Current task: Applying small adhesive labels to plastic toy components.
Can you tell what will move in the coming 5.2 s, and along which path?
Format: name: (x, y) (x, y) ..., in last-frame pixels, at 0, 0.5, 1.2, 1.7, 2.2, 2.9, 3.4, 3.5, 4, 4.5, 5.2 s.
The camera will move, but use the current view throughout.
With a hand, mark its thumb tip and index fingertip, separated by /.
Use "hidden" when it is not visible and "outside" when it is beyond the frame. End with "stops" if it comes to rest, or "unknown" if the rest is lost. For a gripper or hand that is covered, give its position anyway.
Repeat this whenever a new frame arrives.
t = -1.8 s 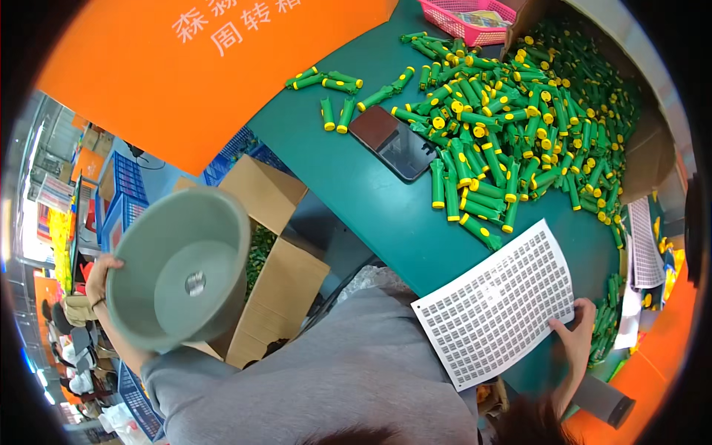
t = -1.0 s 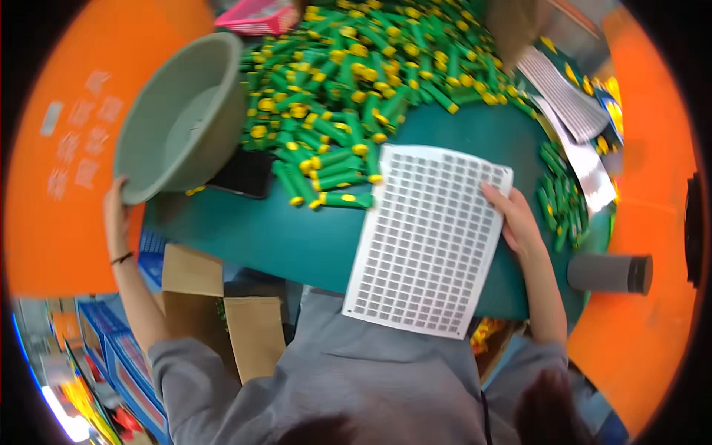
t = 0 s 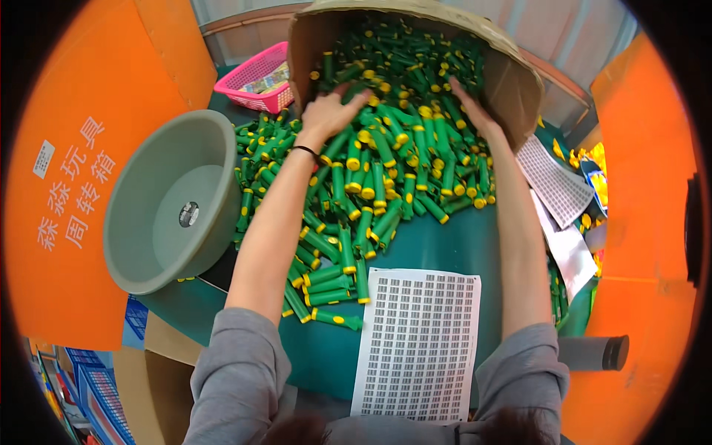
white sheet of barcode labels: (419, 345) (419, 345) (419, 345) (419, 345) (419, 345) (426, 363) (417, 368) (415, 365) (385, 371) (386, 365) (386, 364)
heap of green and yellow toy handles: (373, 161) (391, 191) (402, 211) (386, 220) (390, 197) (372, 190) (373, 222) stops
green toy handle with yellow cap: hidden hidden hidden hidden hidden (451, 283) (451, 283) (451, 283) (451, 283) (451, 283) (439, 315)
small barcode sticker: hidden hidden hidden hidden hidden hidden hidden hidden hidden (415, 320) (426, 309)
left hand: (369, 93)/(343, 83) (429, 119)/(417, 95) (400, 97)/(383, 77) (402, 387)/(437, 364) (420, 249)/(444, 234) (383, 263)/(405, 246) (414, 303)/(419, 284) (417, 307)/(425, 290) (402, 323)/(412, 309) (402, 322)/(403, 315) (412, 311)/(412, 303)
right hand: (456, 83)/(455, 80) (446, 112)/(449, 108) (449, 85)/(444, 76) (442, 325)/(437, 301) (475, 242)/(477, 219) (469, 321)/(467, 295) (464, 307)/(467, 284) (467, 300)/(472, 279) (429, 320)/(415, 314) (426, 317)/(417, 313) (448, 319)/(453, 296)

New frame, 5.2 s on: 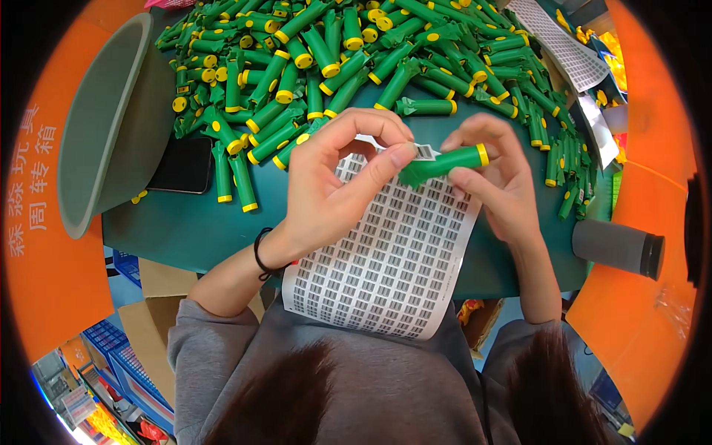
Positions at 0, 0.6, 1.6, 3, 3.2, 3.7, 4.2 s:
white sheet of barcode labels: (385, 245) (385, 245) (385, 245) (400, 235) (429, 242) (408, 254) (398, 248)
green toy handle with yellow cap: (445, 164) (407, 171) (386, 124) hidden hidden hidden hidden
small barcode sticker: (424, 151) (431, 175) hidden hidden hidden hidden hidden
left hand: (403, 155)/(402, 143) (406, 176)/(406, 167) (350, 128)/(356, 138) (428, 164)/(430, 135) (405, 172)/(418, 142) (426, 186)/(427, 163) (420, 176)/(426, 160)
right hand: (459, 170)/(462, 136) (431, 189)/(431, 148) (436, 194)/(447, 140) (463, 147)/(444, 141) (468, 151)/(452, 155) (459, 154)/(442, 163) (451, 157)/(434, 162)

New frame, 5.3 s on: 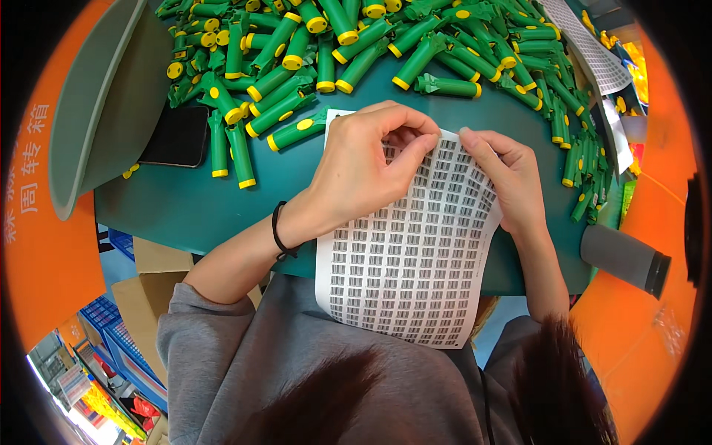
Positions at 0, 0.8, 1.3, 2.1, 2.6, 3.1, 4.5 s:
green toy handle with yellow cap: (449, 86) (449, 86) (441, 163) (433, 171) (430, 173) (428, 175) hidden
small barcode sticker: (435, 142) (447, 145) (472, 171) (457, 175) (454, 176) hidden hidden
left hand: (429, 143)/(427, 134) (432, 147)/(427, 139) (446, 169)/(445, 160) (435, 173)/(431, 164) (427, 172)/(426, 161) (445, 166)/(444, 175) (438, 159)/(452, 144)
right hand: (466, 135)/(452, 142) (480, 105)/(479, 89) (470, 183)/(474, 140) (457, 193)/(463, 148) (456, 191)/(458, 151) (453, 195)/(457, 151) (473, 159)/(469, 138)

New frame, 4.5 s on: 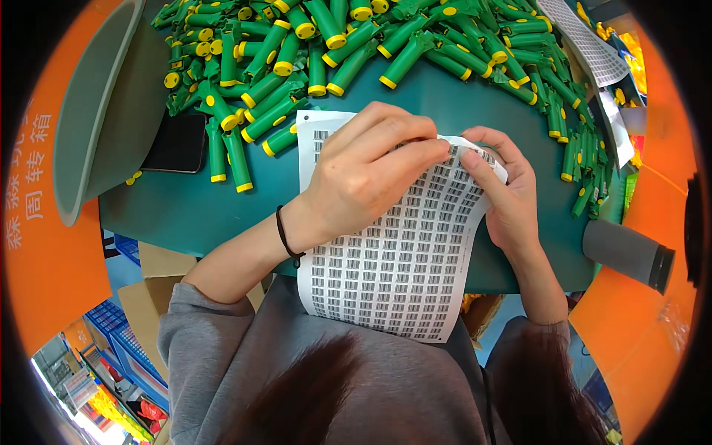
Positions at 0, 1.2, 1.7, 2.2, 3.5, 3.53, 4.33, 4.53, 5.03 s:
white sheet of barcode labels: (392, 228) (379, 223) (379, 223) (379, 223) (385, 223) (385, 224) (381, 214) stops
green toy handle with yellow cap: (406, 60) (438, 139) (422, 158) (422, 161) hidden hidden hidden hidden hidden
green toy handle with yellow cap: hidden (429, 95) (429, 95) (429, 95) (429, 95) (429, 95) (431, 76) (448, 120) (433, 148)
small barcode sticker: (452, 150) (451, 144) (451, 163) (446, 166) hidden hidden hidden hidden hidden
small barcode sticker: hidden hidden hidden hidden (456, 143) (457, 144) (384, 69) (429, 109) (459, 151)
left hand: (429, 157)/(441, 142) (426, 145)/(427, 133) (422, 160)/(420, 149) (428, 159)/(420, 148) (431, 150)/(451, 131) (430, 150)/(452, 132) (370, 84)/(366, 68) (395, 108)/(400, 95) (434, 154)/(436, 141)
right hand: (465, 156)/(460, 135) (473, 158)/(474, 117) (452, 181)/(456, 136) (451, 183)/(454, 141) (486, 145)/(457, 144) (489, 141)/(456, 144) (426, 95)/(422, 71) (468, 138)/(476, 93) (461, 170)/(473, 125)

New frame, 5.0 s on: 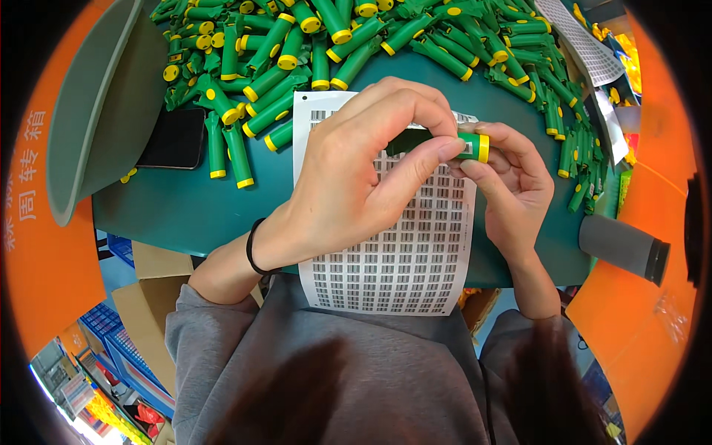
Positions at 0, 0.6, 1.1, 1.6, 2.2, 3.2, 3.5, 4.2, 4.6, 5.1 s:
green toy handle with yellow cap: (439, 144) (437, 144) (434, 146) (438, 161) (436, 135) hidden hidden hidden hidden hidden
green toy handle with yellow cap: (511, 87) (511, 87) (511, 87) (511, 87) (511, 87) (511, 87) (511, 87) (511, 87) (479, 106) (447, 136)
small barcode sticker: (465, 147) (463, 148) (460, 151) (449, 162) (462, 142) hidden hidden hidden hidden hidden
left hand: (442, 149)/(445, 137) (437, 145)/(444, 136) (440, 151)/(436, 141) (445, 137)/(441, 159) (415, 120)/(433, 113) unknown
right hand: (466, 165)/(478, 122) (465, 163)/(473, 119) (462, 170)/(470, 128) (450, 186)/(465, 141) (463, 163)/(469, 122) (456, 153)/(469, 118) (465, 143)/(473, 102) (495, 113)/(485, 88) (503, 115)/(502, 97) (473, 164)/(480, 123)

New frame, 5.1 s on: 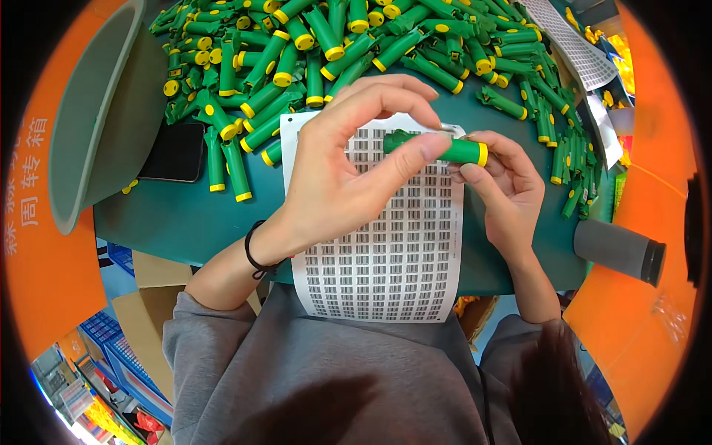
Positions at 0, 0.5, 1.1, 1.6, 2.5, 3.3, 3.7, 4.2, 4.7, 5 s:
white sheet of barcode labels: (376, 220) (376, 220) (376, 220) (376, 220) (380, 224) (382, 221) (379, 236) (387, 228) (394, 240) (385, 242)
green toy handle with yellow cap: (437, 148) (422, 165) (422, 169) (373, 59) hidden hidden hidden hidden hidden hidden
small barcode sticker: (449, 129) (450, 166) (448, 172) hidden hidden hidden hidden hidden hidden hidden
left hand: (428, 148)/(426, 121) (432, 164)/(433, 156) (432, 167)/(432, 156) (327, 90)/(342, 70) (440, 158)/(448, 133) (337, 181)/(345, 139) (338, 178)/(339, 138) (368, 150)/(361, 122) (396, 171)/(394, 160) (425, 177)/(426, 163)
right hand: (464, 175)/(470, 134) (450, 186)/(457, 145) (451, 190)/(454, 149) (459, 176)/(470, 132) (462, 161)/(463, 121) (480, 165)/(481, 138) (488, 171)/(490, 158) (483, 157)/(482, 154) (457, 180)/(459, 165) (452, 177)/(452, 164)

